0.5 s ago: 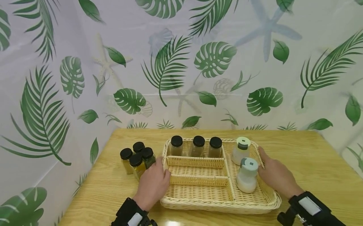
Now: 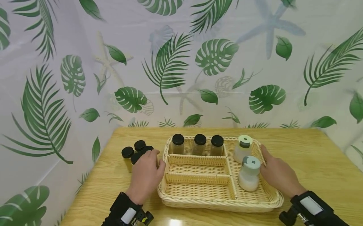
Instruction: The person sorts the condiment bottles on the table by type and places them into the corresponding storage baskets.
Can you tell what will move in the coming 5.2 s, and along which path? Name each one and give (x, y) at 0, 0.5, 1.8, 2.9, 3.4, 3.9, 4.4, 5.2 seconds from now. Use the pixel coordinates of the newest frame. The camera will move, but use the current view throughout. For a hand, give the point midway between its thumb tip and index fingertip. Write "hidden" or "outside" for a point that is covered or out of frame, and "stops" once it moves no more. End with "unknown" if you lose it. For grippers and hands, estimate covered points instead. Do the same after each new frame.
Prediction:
black-lidded jar of dark green spice: (149, 149) (149, 149) (156, 153) (190, 156) (205, 162) (214, 164) (217, 164) (221, 164)
left hand: (168, 152) (162, 149) (161, 142) (195, 145) (210, 151) (218, 154) (224, 158) (226, 157)

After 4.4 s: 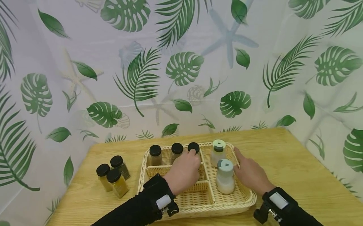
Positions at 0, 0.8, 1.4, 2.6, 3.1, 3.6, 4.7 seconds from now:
black-lidded jar of green herbs: (120, 167) (120, 167) (120, 167) (120, 167) (122, 172) (124, 163) (150, 166)
left hand: (200, 163) (201, 161) (184, 156) (135, 158) (131, 157) (134, 152) (158, 152)

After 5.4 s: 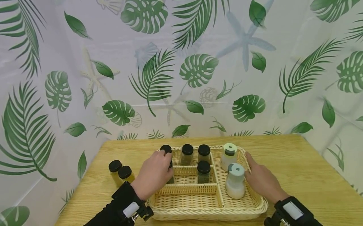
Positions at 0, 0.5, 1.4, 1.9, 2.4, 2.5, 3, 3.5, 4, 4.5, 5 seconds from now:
black-lidded jar of yellow powder: (127, 176) (127, 176) (127, 176) (127, 176) (127, 176) (127, 176) (127, 176) (127, 176) (133, 187) (132, 186) (136, 179)
left hand: (176, 162) (177, 165) (176, 159) (156, 157) (144, 163) (143, 164) (141, 166) (142, 167) (143, 169) (142, 169) (146, 162)

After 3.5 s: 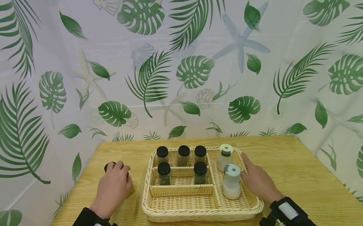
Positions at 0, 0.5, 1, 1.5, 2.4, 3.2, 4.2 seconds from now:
black-lidded jar of yellow powder: (130, 187) (129, 187) (128, 187) (132, 179) (163, 176) (193, 184) (206, 196)
left hand: (138, 168) (139, 170) (138, 170) (142, 163) (171, 158) (200, 172) (210, 186)

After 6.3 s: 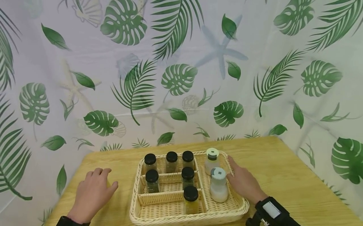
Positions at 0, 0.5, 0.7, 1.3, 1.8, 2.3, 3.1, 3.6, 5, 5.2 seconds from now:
black-lidded jar of yellow powder: (103, 186) (103, 186) (106, 188) (105, 186) (108, 184) (111, 186) (126, 192) (136, 196) (141, 197) (140, 197)
left hand: (125, 172) (119, 172) (118, 172) (118, 172) (121, 169) (129, 172) (145, 177) (153, 182) (160, 184) (161, 184)

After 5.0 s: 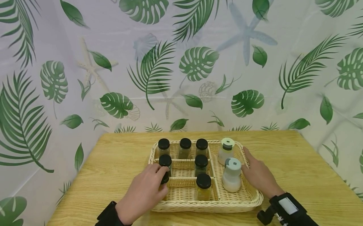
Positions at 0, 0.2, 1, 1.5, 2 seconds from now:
woven wicker divided basket: (203, 177) (203, 177) (203, 177) (203, 175) (200, 164)
left hand: (174, 171) (174, 171) (158, 160) (161, 162) (161, 152)
right hand: (244, 151) (244, 151) (244, 151) (243, 150) (239, 142)

